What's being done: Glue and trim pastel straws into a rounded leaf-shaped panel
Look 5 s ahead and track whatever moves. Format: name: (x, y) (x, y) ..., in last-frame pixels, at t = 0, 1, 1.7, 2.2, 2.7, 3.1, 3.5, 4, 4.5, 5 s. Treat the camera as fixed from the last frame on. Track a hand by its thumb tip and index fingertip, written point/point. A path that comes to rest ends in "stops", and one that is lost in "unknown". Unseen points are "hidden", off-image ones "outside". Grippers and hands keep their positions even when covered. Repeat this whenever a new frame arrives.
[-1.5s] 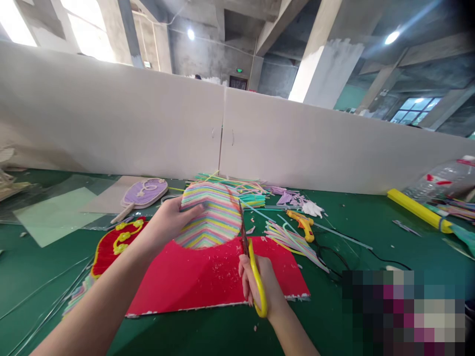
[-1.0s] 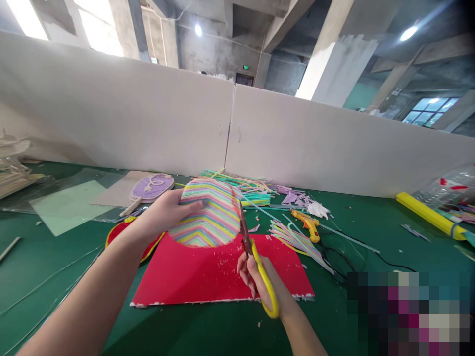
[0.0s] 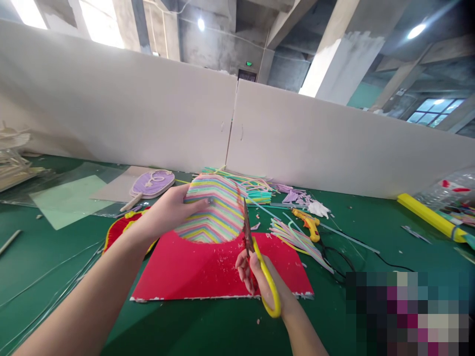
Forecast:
pastel striped rounded panel: (212, 210) (209, 212) (207, 219) (206, 219) (208, 219) (210, 223) (212, 220) (225, 222) stops
left hand: (214, 203)/(211, 200) (211, 208)/(210, 204) (210, 212)/(208, 209) (208, 212)/(208, 209) (210, 210)/(210, 207) (214, 211)/(211, 210) (215, 209)/(212, 212) (227, 205)/(227, 209) (226, 200)/(226, 207) (230, 206)/(221, 217)
right hand: (250, 251)/(239, 269) (240, 255)/(243, 275) (246, 256)/(237, 273) (240, 256)/(242, 276) (249, 257)/(239, 277) (248, 255)/(239, 276) (245, 255)/(241, 275) (258, 249)/(243, 267) (254, 247)/(242, 267) (250, 245)/(242, 265)

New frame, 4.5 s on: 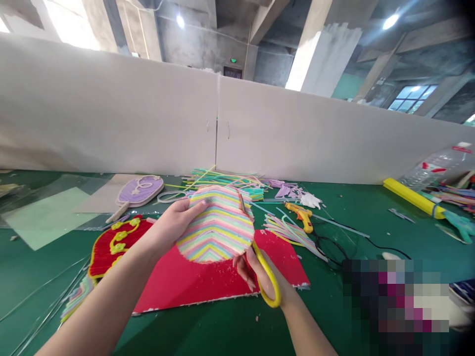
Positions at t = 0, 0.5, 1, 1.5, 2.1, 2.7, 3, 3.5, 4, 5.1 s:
pastel striped rounded panel: (217, 224) (218, 225) (216, 223) (208, 231) (212, 230) (213, 227) (213, 227) (224, 228) stops
left hand: (213, 202)/(215, 209) (218, 208)/(210, 219) (219, 204)/(214, 207) (213, 213)/(204, 219) (215, 213)/(210, 220) (216, 211)/(213, 213) (215, 210)/(214, 213) (222, 208)/(217, 217) (222, 205)/(220, 206) (222, 205)/(220, 209)
right hand: (245, 246)/(236, 267) (242, 245)/(237, 265) (244, 242)/(238, 266) (243, 248)/(237, 273) (247, 249)/(236, 271) (246, 249)/(236, 270) (239, 256)/(236, 272) (240, 248)/(243, 269) (245, 248)/(239, 271) (246, 245)/(241, 270)

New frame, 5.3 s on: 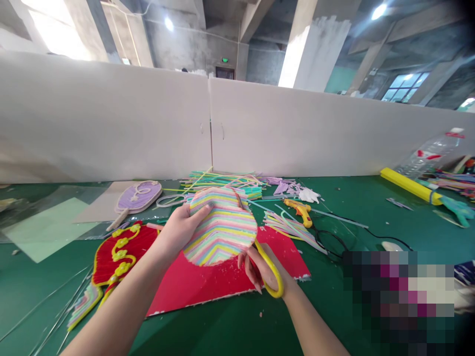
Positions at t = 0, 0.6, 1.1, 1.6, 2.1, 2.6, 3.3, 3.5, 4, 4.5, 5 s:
pastel striped rounded panel: (220, 226) (224, 226) (223, 226) (222, 227) (222, 227) (222, 227) (218, 229) (221, 230) (221, 234) (228, 237) (227, 237)
left hand: (217, 205)/(217, 210) (220, 209)/(225, 211) (218, 206)/(222, 204) (220, 208)/(220, 212) (218, 207)/(219, 206) (219, 209)/(223, 211) (218, 210)/(217, 211) (222, 212)/(221, 211) (223, 212)/(222, 215) (227, 215)/(226, 217) (226, 216)/(226, 216)
right hand: (244, 242)/(241, 269) (246, 240)/(245, 265) (247, 244)/(241, 268) (246, 243)/(243, 268) (245, 243)/(245, 270) (247, 241)/(244, 266) (250, 245)/(244, 267) (252, 249)/(242, 263) (243, 257)/(247, 270) (248, 248)/(251, 271) (249, 248)/(252, 273)

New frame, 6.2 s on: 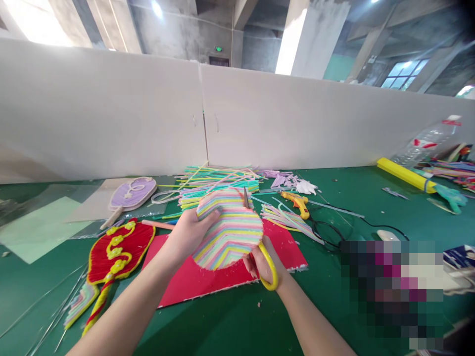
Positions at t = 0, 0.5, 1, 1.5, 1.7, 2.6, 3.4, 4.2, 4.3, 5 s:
pastel striped rounded panel: (226, 228) (226, 227) (218, 228) (221, 231) (223, 231) (220, 230) (215, 236) (218, 236) (217, 236) (205, 237)
yellow-handled scissors: (260, 242) (259, 240) (257, 239) (259, 241) (259, 240) (256, 240) (255, 240) (255, 241) (255, 241) (250, 240)
left hand: (225, 208)/(222, 217) (224, 207)/(223, 213) (220, 207)/(220, 210) (220, 208)/(219, 218) (221, 209)/(220, 219) (217, 207)/(216, 217) (217, 212)/(217, 218) (216, 212)/(214, 222) (216, 212)/(214, 220) (210, 211)/(207, 221)

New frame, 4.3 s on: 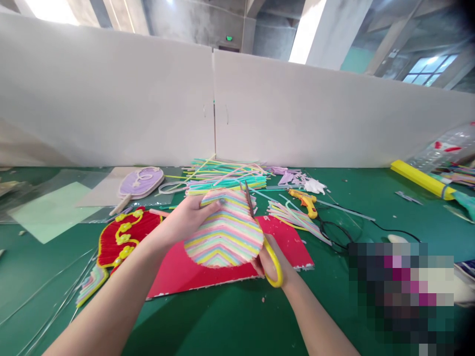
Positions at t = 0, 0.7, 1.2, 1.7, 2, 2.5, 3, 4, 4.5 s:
pastel striped rounded panel: (225, 228) (214, 229) (212, 231) (212, 230) (211, 230) (210, 230) (211, 227) (213, 235) (214, 235)
right hand: (249, 234)/(253, 256) (249, 233)/(253, 252) (250, 234)/(253, 258) (249, 233)/(256, 265) (247, 233)/(251, 258) (244, 234)/(248, 256) (253, 233)/(249, 257) (252, 233)/(254, 258) (250, 232)/(252, 254)

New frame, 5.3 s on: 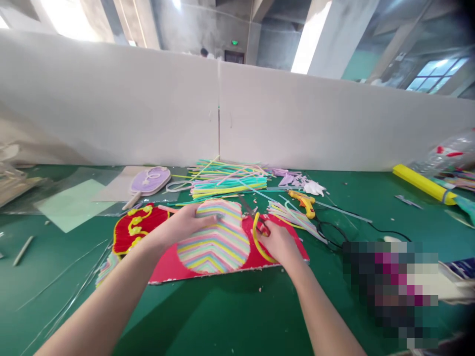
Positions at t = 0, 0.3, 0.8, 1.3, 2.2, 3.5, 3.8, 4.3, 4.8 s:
pastel striped rounded panel: (215, 237) (214, 246) (215, 251) (212, 257) stops
yellow-handled scissors: (263, 235) (268, 242) stops
yellow-orange hot glue gun: (304, 201) (304, 201) (305, 201) (307, 194) (263, 213) (261, 221) (258, 222) stops
left hand: (223, 219)/(222, 218) (216, 224)/(216, 227) (217, 235)/(218, 231) (220, 226)/(222, 228) (221, 226)/(223, 229) (222, 226)/(223, 229) (222, 225)/(223, 229) (222, 229)/(224, 232) (223, 225)/(223, 229)
right hand: (255, 233)/(261, 235) (269, 245)/(268, 237) (310, 209)/(313, 212) (308, 202)/(317, 202) (261, 228)/(271, 219) (259, 234)/(273, 227) (259, 236)/(270, 230) stops

